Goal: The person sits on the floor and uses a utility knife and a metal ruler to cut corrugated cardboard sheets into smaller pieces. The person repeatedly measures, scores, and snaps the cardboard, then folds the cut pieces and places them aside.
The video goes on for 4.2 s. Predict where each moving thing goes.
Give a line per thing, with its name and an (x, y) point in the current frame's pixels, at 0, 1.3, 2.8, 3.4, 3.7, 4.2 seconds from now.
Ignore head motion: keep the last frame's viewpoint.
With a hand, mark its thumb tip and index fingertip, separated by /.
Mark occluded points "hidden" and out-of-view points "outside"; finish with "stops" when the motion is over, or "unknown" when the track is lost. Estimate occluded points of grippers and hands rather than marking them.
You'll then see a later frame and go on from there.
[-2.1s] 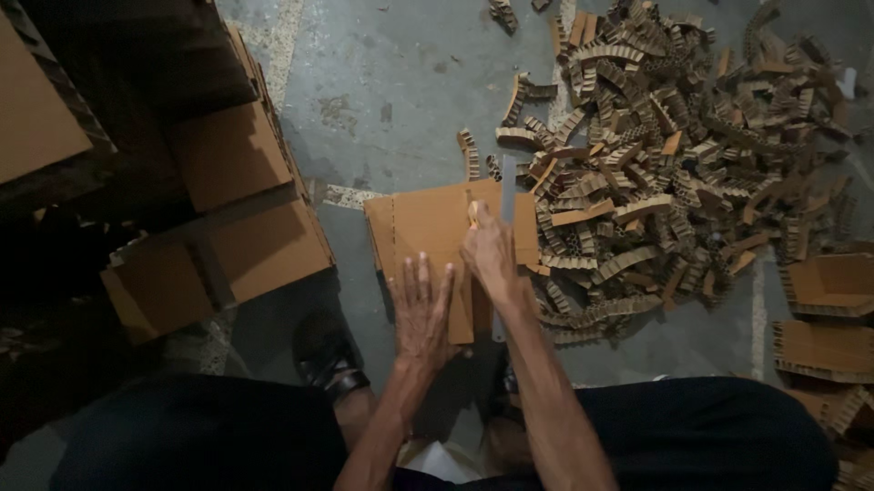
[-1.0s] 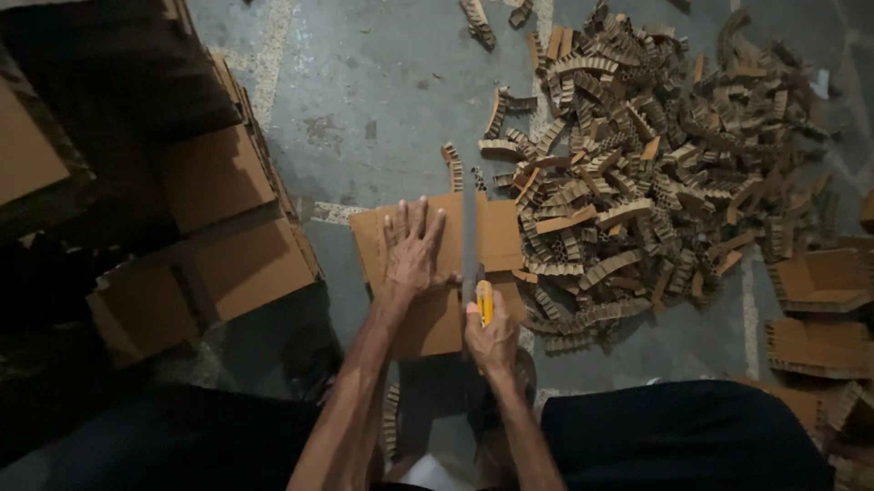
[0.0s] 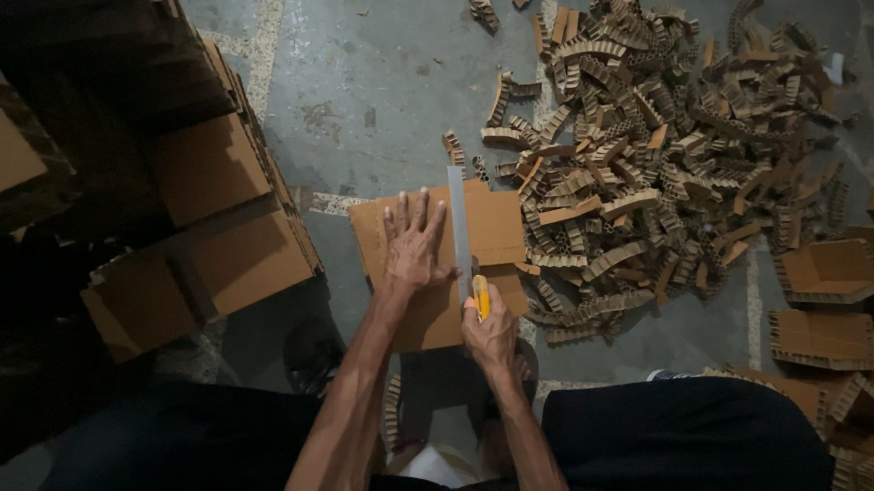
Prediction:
yellow utility knife: (481, 295) (479, 295) (470, 244) (495, 303) (516, 271) (475, 220)
metal ruler: (460, 248) (459, 248) (457, 259) (476, 252) (501, 234) (503, 228)
left hand: (456, 278)/(441, 202) (457, 280)/(452, 204) (452, 272)/(450, 206) (450, 287)/(446, 221) (443, 374)/(437, 263) (451, 366)/(442, 260)
right hand: (471, 298)/(478, 288) (469, 298)/(477, 284) (472, 256)/(473, 262) (478, 310)/(488, 308) (506, 276)/(517, 266) (473, 231)/(481, 233)

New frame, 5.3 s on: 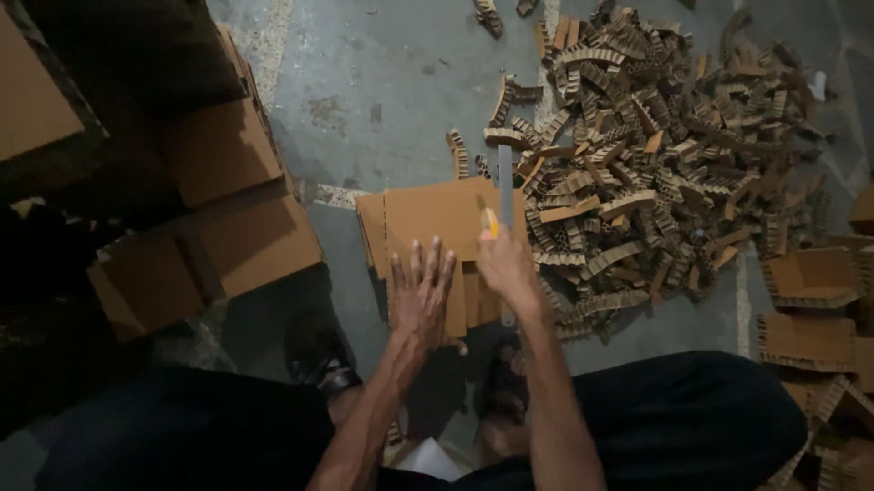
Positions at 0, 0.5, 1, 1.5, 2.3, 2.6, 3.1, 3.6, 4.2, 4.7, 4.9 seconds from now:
yellow utility knife: (489, 224) (464, 206) (508, 287) (525, 296) (529, 301) stops
metal ruler: (505, 221) (505, 221) (508, 228) (509, 237) (598, 279) stops
scored L-shaped honeycomb cardboard piece: (437, 243) (436, 242) (442, 247) (404, 223) (456, 263) (454, 290) (487, 322) (479, 357) (469, 334) (488, 347) (489, 358)
left hand: (459, 353)/(447, 253) (460, 354)/(448, 250) (453, 358)/(446, 260) (373, 293)/(365, 293) (421, 302)/(341, 266) (426, 305)/(422, 276) (470, 334)/(449, 298) (461, 337)/(465, 312) (473, 342)/(395, 285) (497, 402)/(475, 376) (508, 407)/(497, 371)
right hand: (488, 238)/(495, 243) (463, 217)/(470, 223) (493, 290)/(504, 290) (501, 307)/(515, 295) (548, 299)/(532, 281) (552, 288)/(519, 281) (539, 295)/(532, 265) (539, 365)/(502, 326) (518, 313)/(529, 273) (469, 367)/(511, 331) (486, 323)/(511, 326)

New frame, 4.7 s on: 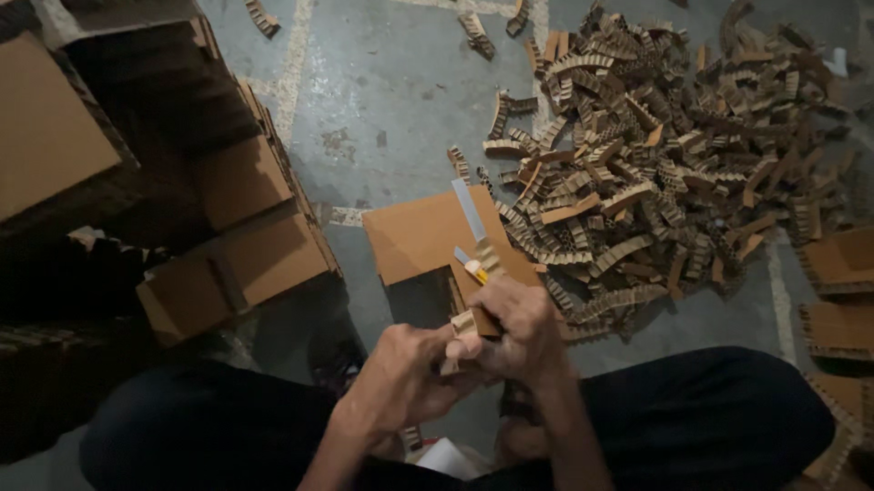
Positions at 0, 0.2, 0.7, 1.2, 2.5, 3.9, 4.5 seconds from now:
scored L-shaped honeycomb cardboard piece: (467, 330) (468, 340) (466, 356) (482, 358) (470, 390) (467, 328) (460, 322)
narrow honeycomb cardboard strip: hidden hidden (488, 303) (534, 242) (596, 233) stops
left hand: (479, 382)/(459, 359) (488, 384)/(476, 351) (459, 383)/(459, 352) (472, 396)/(476, 361) (392, 377)/(394, 350) (449, 346)/(449, 333) (456, 332)/(427, 338)
right hand: (445, 346)/(488, 314) (461, 306)/(490, 311) (513, 351)/(527, 318) (542, 284)/(539, 292) (682, 434)/(562, 364) (519, 305)/(509, 272) (503, 304)/(525, 275)

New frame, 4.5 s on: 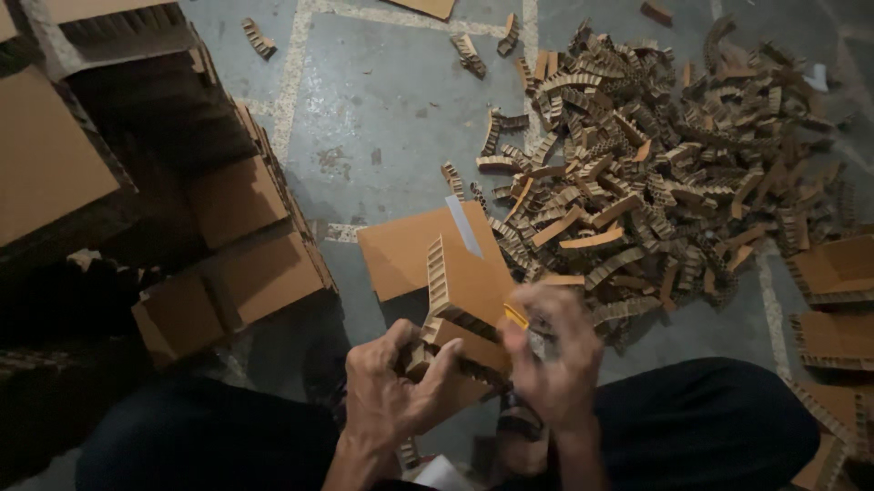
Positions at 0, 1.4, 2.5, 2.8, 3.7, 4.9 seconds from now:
yellow utility knife: (516, 316) (516, 316) (516, 316) (516, 316) (516, 316) (437, 221)
scored L-shaped honeycomb cardboard piece: (459, 331) (443, 315) (267, 264) (261, 260) (244, 252) (244, 252)
plain L-shaped honeycomb cardboard piece: (414, 248) (414, 248) (414, 248) (414, 248) (414, 248) (430, 232)
left hand: (455, 342)/(425, 348) (427, 356)/(406, 291) (313, 330)/(278, 340) (285, 322)/(287, 321) (341, 312)/(295, 341) (420, 276)/(409, 205)
right hand: (500, 314)/(523, 286) (642, 263)/(641, 259) (318, 215)/(313, 182) (309, 209)/(305, 186) (430, 268)/(433, 243) (440, 229)/(440, 224)

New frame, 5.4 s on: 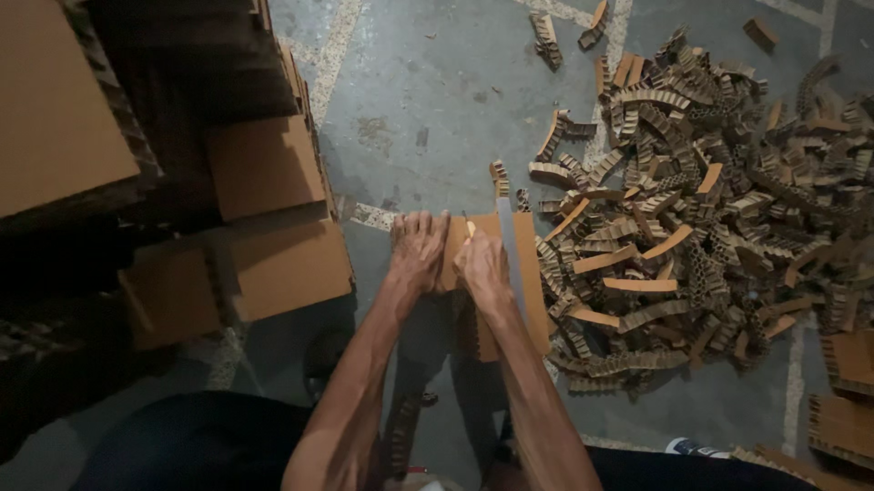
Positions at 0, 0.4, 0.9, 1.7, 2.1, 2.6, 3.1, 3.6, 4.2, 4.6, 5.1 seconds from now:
yellow utility knife: (471, 230) (475, 277) (534, 352) (504, 366) stops
metal ruler: (513, 270) (513, 270) (517, 289) (484, 293) stops
plain L-shaped honeycomb cardboard piece: (467, 262) (478, 262) (490, 276) (502, 293) stops
left hand: (440, 286)/(443, 213) (432, 267)/(444, 208) (443, 297)/(447, 213) (473, 318)/(472, 229) (475, 322)/(467, 229) (473, 323)/(466, 229) (473, 323)/(464, 229) (474, 325)/(450, 226) (474, 327)/(449, 227) (473, 326)/(449, 227) (474, 324)/(464, 228)
right hand: (467, 241)/(473, 244) (478, 283)/(482, 288) (516, 353)/(539, 354) (495, 370)/(506, 349) (494, 367)/(502, 352) stops

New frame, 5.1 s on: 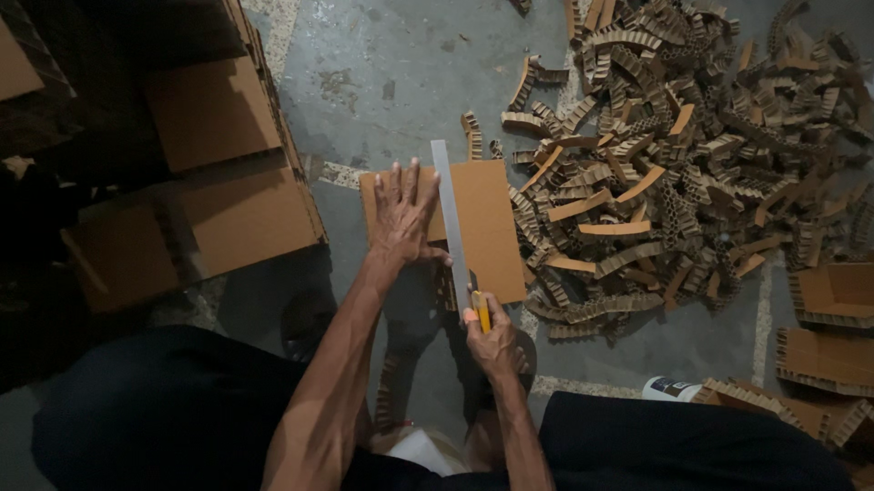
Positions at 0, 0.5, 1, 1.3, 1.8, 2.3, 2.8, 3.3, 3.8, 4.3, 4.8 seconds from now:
yellow utility knife: (481, 310) (481, 309) (483, 304) (485, 250) (462, 186) (468, 237) (501, 350) (515, 335) (505, 278) (464, 193) (462, 204)
metal ruler: (453, 237) (452, 235) (452, 231) (452, 232) (456, 233) (454, 237) (455, 231) (472, 245) (491, 229) (490, 198) (490, 198)
left hand: (449, 270)/(433, 173) (448, 272)/(438, 178) (452, 272)/(437, 174) (454, 266)/(441, 175) (453, 267)/(444, 178) (455, 264)/(441, 178) (456, 277)/(444, 179) (439, 274)/(426, 174) (432, 248)/(421, 169) (428, 247)/(424, 169) (424, 248)/(423, 169)
right hand: (469, 312)/(474, 300) (467, 308)/(478, 296) (472, 301)/(484, 288) (477, 250)/(477, 257) (462, 194)/(469, 194) (464, 241)/(471, 241) (500, 359)/(508, 362) (494, 321)/(503, 326) (499, 288)/(504, 283) (462, 199)/(470, 208) (462, 221)/(470, 229)

